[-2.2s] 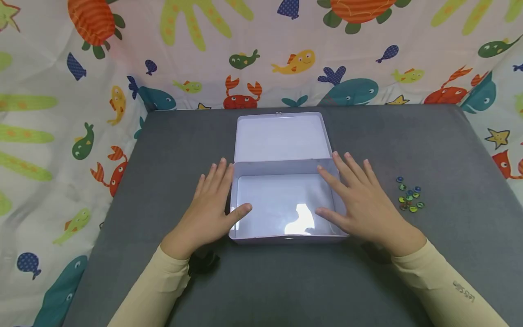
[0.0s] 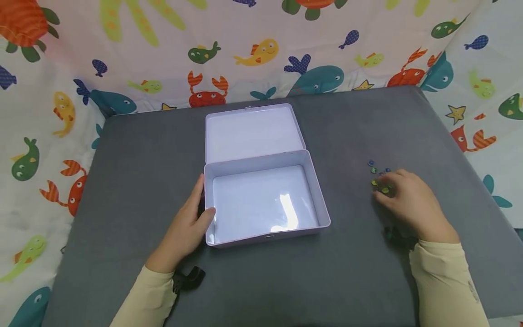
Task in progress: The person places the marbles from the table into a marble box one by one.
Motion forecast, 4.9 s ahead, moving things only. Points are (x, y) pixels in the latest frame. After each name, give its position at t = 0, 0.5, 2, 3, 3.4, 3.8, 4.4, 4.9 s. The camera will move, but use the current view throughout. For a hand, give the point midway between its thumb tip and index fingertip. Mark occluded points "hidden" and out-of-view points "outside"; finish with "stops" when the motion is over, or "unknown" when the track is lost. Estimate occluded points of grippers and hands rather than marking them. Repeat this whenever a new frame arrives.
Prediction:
red-brown glass marble: hidden (375, 189) (328, 169) (286, 155) (257, 154) (242, 160) (236, 175) (238, 185)
right hand: (375, 189) (374, 191) (332, 170) (293, 157) (267, 156) (252, 162) (244, 178) (247, 187)

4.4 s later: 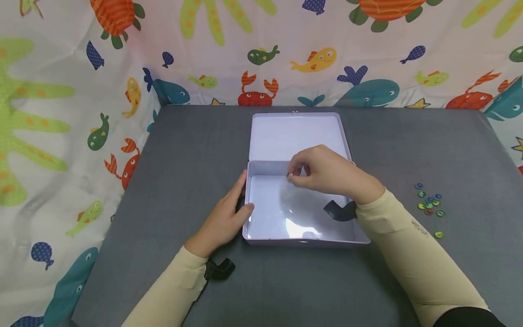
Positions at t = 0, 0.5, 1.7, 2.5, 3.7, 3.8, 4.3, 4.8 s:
red-brown glass marble: (290, 176) (286, 186) (288, 192) (298, 227) stops
right hand: (291, 180) (291, 189) (295, 191) (291, 186) (338, 167) (344, 167) (369, 171) (386, 183)

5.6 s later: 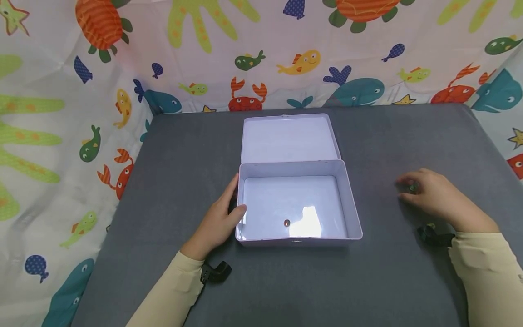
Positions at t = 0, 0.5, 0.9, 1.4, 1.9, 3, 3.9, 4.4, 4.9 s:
green glass marble: (412, 188) (412, 188) (410, 188) (408, 189) (405, 182) (377, 169) (358, 165) (337, 160) (318, 157)
right hand: (398, 190) (405, 188) (408, 189) (407, 192) (404, 184) (376, 174) (359, 167) (340, 162) (321, 159)

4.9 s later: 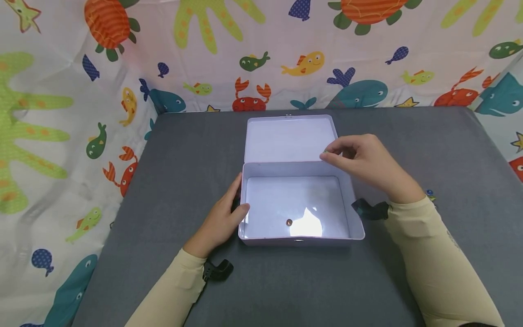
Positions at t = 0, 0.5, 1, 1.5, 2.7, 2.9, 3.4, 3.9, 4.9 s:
green glass marble: (323, 154) (297, 163) (283, 184) (294, 191) (303, 224) stops
right hand: (324, 159) (307, 172) (298, 188) (305, 193) (302, 190) (302, 189) (305, 188) (319, 181) (357, 171)

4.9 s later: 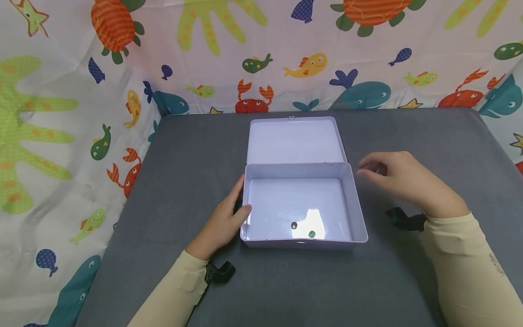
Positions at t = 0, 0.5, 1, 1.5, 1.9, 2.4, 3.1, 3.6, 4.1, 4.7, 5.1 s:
blue glass marble: (414, 183) (414, 183) (414, 183) (414, 183) (413, 179) (413, 174) (404, 163) (393, 156) (365, 157) (345, 161) (324, 176)
right hand: (360, 173) (376, 169) (402, 168) (414, 180) (415, 183) (415, 178) (405, 167) (393, 162) (366, 162) (342, 168) (324, 183)

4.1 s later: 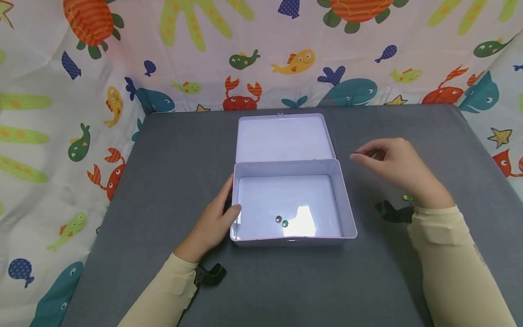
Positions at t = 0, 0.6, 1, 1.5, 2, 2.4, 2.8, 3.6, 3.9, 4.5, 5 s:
blue glass marble: (353, 155) (333, 160) (313, 176) (306, 173) (291, 182) (294, 183) (294, 186) (265, 218) stops
right hand: (354, 159) (331, 166) (313, 181) (304, 178) (294, 187) (300, 187) (301, 189) (300, 187) (300, 185) (311, 178) (321, 176)

